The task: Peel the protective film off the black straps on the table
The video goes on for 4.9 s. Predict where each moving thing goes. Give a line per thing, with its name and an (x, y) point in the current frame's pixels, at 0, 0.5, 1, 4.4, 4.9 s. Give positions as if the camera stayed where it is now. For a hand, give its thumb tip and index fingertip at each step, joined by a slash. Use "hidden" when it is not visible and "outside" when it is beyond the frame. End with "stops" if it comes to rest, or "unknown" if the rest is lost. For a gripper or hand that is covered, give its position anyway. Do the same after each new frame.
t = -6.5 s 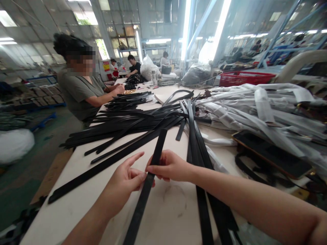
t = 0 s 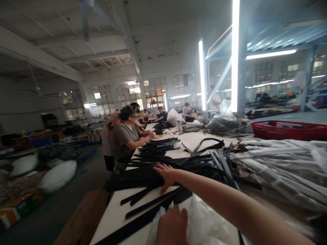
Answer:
bunch of translucent plastic sleeves: (199, 225) (196, 216) (194, 209) outside outside
bundle of black straps: (161, 174) (159, 173) (156, 186) (185, 198) (188, 199)
right hand: (164, 193)/(154, 166) (155, 182)/(151, 162) (163, 199)/(146, 176) (204, 193)/(198, 185) (197, 232)/(193, 231)

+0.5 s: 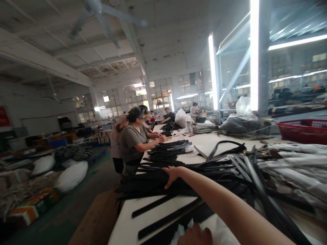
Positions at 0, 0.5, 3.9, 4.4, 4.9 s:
bunch of translucent plastic sleeves: outside (223, 234) hidden hidden hidden
bundle of black straps: (171, 180) (170, 196) (210, 217) (215, 220) (223, 210)
right hand: (169, 192)/(162, 168) (180, 215)/(158, 184) (232, 212)/(222, 199) outside outside

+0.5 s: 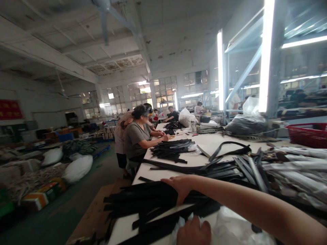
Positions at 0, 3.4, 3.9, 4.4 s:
bundle of black straps: (171, 191) (210, 212) (215, 215) (223, 205)
left hand: (201, 230)/(204, 229) outside outside outside
right hand: (181, 208)/(161, 179) (232, 209)/(223, 197) outside outside

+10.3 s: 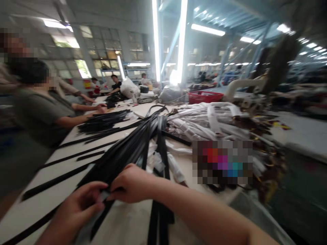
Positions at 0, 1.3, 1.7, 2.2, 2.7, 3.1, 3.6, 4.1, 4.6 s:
black strap: (125, 167) (121, 178) (117, 191) (114, 198) (111, 205) (113, 209) outside outside outside
translucent plastic sleeve: (92, 221) outside outside outside outside outside outside outside outside
left hand: (105, 203)/(104, 189) (107, 219)/(108, 198) (107, 219)/(108, 196) (104, 222)/(108, 198) (103, 223)/(106, 241) (106, 232)/(112, 236) outside outside outside
right hand: (106, 200)/(111, 195) (101, 205)/(115, 200) (105, 196)/(118, 196) (106, 186)/(119, 193) (117, 171)/(131, 178) (111, 179)/(127, 186) (81, 237)/(107, 239) outside outside

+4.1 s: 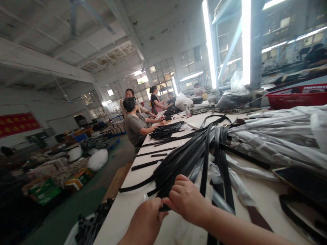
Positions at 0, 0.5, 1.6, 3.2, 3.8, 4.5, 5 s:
black strap: (165, 207) (151, 209) (163, 202) outside hidden hidden hidden
translucent plastic sleeve: (157, 214) (146, 212) (159, 210) outside hidden hidden hidden
left hand: (163, 212)/(164, 216) (145, 213)/(146, 220) (172, 205)/(169, 211) (84, 224)/(76, 218) unknown
right hand: (163, 198)/(174, 202) (168, 202)/(171, 203) (175, 197)/(181, 200) (194, 223)/(182, 209) (162, 232)/(156, 224) (171, 202)/(173, 204) (172, 204)/(173, 204)

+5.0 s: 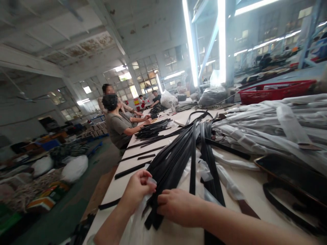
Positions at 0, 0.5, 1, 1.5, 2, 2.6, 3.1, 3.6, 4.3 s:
black strap: (171, 180) (172, 170) (170, 170) (170, 170) (169, 173) (170, 185) (171, 193) (171, 193) (168, 185)
translucent plastic sleeve: (142, 204) (136, 198) (142, 209) (144, 209) (147, 211) (152, 219) (159, 225) (159, 225) (157, 223)
left hand: (157, 186)/(151, 178) (146, 181)/(144, 174) (152, 184)/(151, 177) (155, 187)/(155, 178) (157, 193)/(159, 182) (166, 202)/(163, 185) (172, 207)/(169, 185) (174, 206)/(169, 184) (170, 196)/(164, 179)
right hand: (164, 216)/(165, 216) (167, 185)/(166, 187) (164, 182)/(164, 183) (165, 185)/(168, 188) (171, 179)/(177, 183) (167, 180)/(175, 184) (163, 184)/(172, 190) (163, 182)/(172, 188) (170, 162)/(175, 163)

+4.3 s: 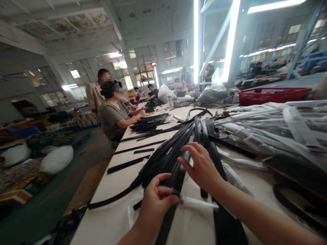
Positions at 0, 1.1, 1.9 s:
black strap: (176, 184) (179, 177) (176, 195)
translucent plastic sleeve: (165, 228) (167, 237) outside
right hand: (179, 158)/(183, 159) (183, 152)/(186, 154) (170, 179)/(174, 181)

